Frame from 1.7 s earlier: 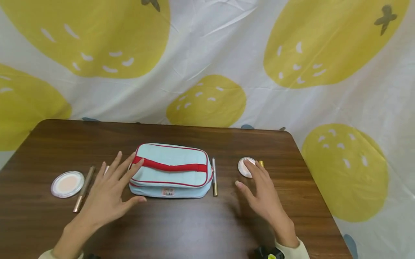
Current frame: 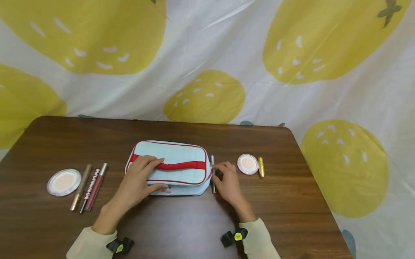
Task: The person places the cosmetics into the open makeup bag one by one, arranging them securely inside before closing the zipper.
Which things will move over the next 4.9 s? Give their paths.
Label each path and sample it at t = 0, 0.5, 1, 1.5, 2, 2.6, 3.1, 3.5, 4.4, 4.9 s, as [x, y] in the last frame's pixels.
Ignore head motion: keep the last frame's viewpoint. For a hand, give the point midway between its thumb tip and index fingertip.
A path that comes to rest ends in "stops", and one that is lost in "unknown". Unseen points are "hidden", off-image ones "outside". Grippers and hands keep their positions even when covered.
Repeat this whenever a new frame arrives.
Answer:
left hand: [170, 172] [170, 171] [171, 169] [170, 167] [173, 166] [174, 164] [157, 165] [150, 167] [152, 163] [153, 163]
right hand: [214, 169] [218, 170] [217, 172] [216, 175] [210, 178] [201, 180] [205, 177] [204, 176] [193, 179] [183, 179]

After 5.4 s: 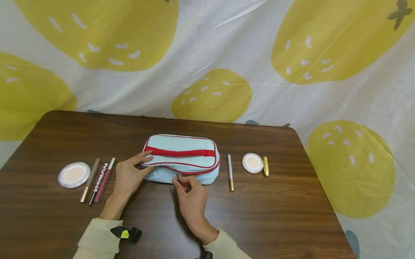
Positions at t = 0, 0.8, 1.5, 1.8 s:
left hand: [159, 158] [160, 158] [155, 150] [167, 148]
right hand: [179, 176] [171, 175] [174, 177] [176, 177]

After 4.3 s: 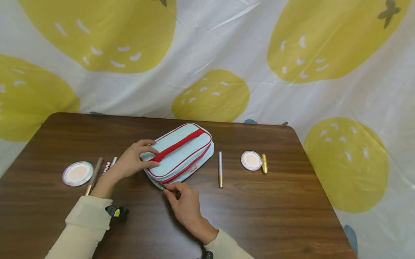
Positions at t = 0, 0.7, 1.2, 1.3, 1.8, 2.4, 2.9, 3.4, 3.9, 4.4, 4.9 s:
light blue makeup bag with red trim: [178, 154] [176, 150] [171, 147] [171, 147] [170, 148] [171, 148] [171, 148] [175, 148] [178, 148] [164, 147] [165, 149]
left hand: [165, 157] [164, 155] [162, 155] [163, 156] [169, 158] [173, 168] [174, 167] [180, 166] [185, 166] [184, 160] [167, 169]
right hand: [170, 185] [178, 182] [171, 182] [170, 182] [177, 182] [181, 184] [180, 184] [181, 183] [173, 186] [175, 184] [181, 184]

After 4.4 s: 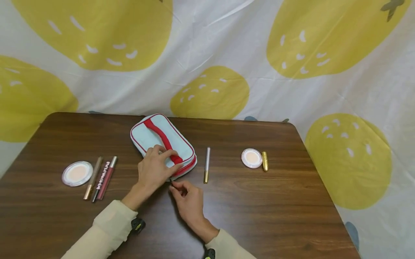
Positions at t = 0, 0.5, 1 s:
left hand: [184, 159] [167, 168] [162, 163]

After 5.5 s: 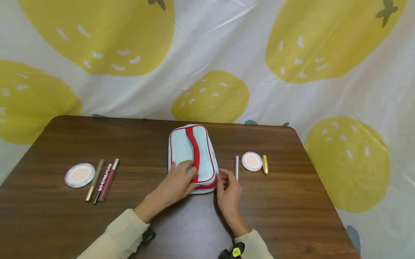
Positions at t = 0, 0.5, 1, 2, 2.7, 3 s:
light blue makeup bag with red trim: [193, 158] [192, 158] [187, 156] [180, 155] [189, 153] [189, 150]
left hand: [199, 178] [187, 166] [161, 155] [148, 152] [168, 136] [176, 130]

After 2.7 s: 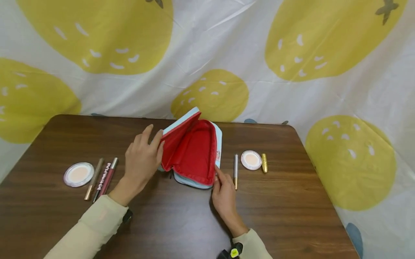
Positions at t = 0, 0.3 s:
left hand: [166, 135] [174, 129]

